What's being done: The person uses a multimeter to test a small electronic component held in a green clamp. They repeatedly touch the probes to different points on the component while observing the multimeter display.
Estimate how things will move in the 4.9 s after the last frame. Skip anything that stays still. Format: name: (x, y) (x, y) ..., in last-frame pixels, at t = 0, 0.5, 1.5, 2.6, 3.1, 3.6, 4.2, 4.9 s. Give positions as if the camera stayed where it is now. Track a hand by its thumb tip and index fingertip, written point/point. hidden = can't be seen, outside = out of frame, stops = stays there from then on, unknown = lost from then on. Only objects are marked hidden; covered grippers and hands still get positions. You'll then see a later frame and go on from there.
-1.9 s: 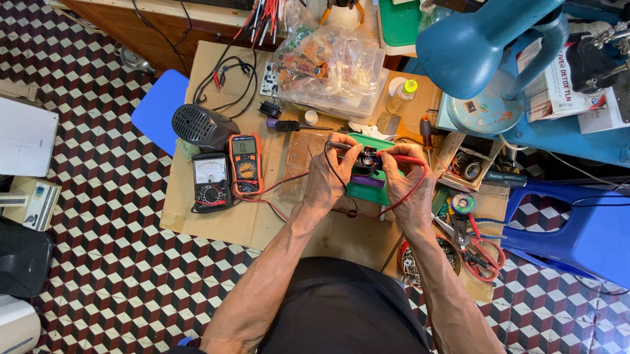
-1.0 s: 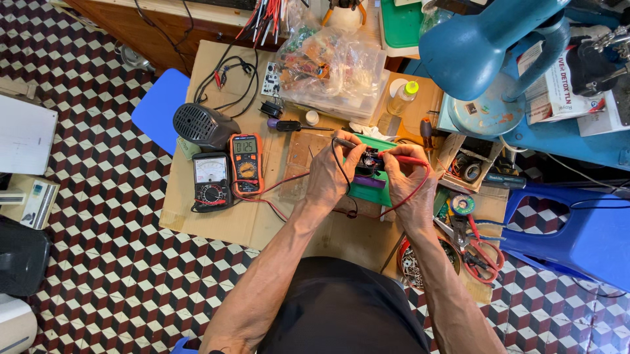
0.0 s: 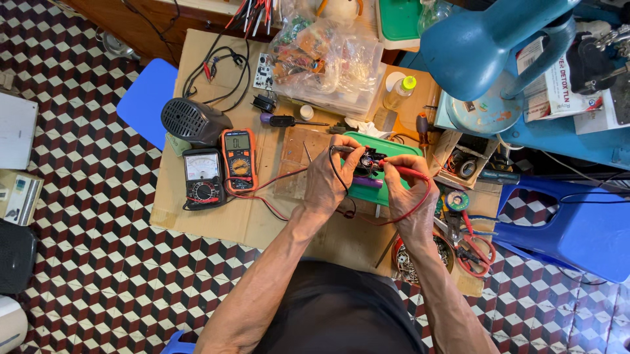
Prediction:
black multimeter probe: (344, 149) (336, 148) (316, 172) (334, 166) (338, 168) (338, 168) (333, 170) (332, 156)
red multimeter probe: (404, 171) (398, 185) (420, 167) (385, 152) (383, 151) (382, 152) (412, 160) (406, 163)
left hand: (362, 148)/(354, 147) (355, 146)/(349, 146) (334, 167)/(333, 160) (353, 157)/(346, 148) (354, 156)/(350, 152) (354, 158)/(351, 154) (350, 161)/(345, 150) (352, 151)/(353, 141)
right hand: (388, 165)/(392, 162) (386, 178)/(390, 173) (403, 163)/(406, 152) (362, 173)/(371, 142) (362, 175)/(370, 144) (361, 175)/(368, 146) (392, 165)/(402, 143) (397, 162)/(394, 153)

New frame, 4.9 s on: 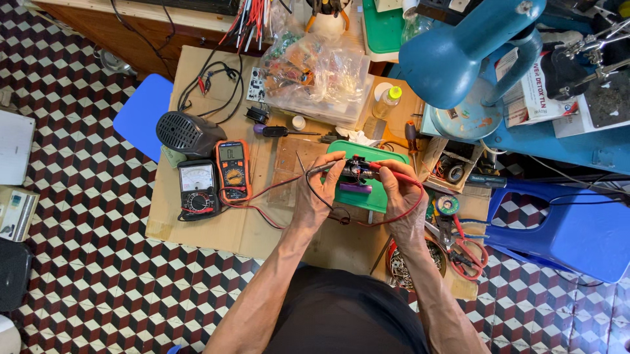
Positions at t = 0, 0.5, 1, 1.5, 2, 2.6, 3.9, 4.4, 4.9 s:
right hand: (385, 172)/(383, 163) (382, 174)/(386, 168) (384, 175)/(387, 169) (378, 178)/(380, 171) (380, 174)/(381, 167) (382, 175)/(384, 168) (383, 176)/(384, 170) (381, 176)/(382, 170) (374, 179)/(375, 170)

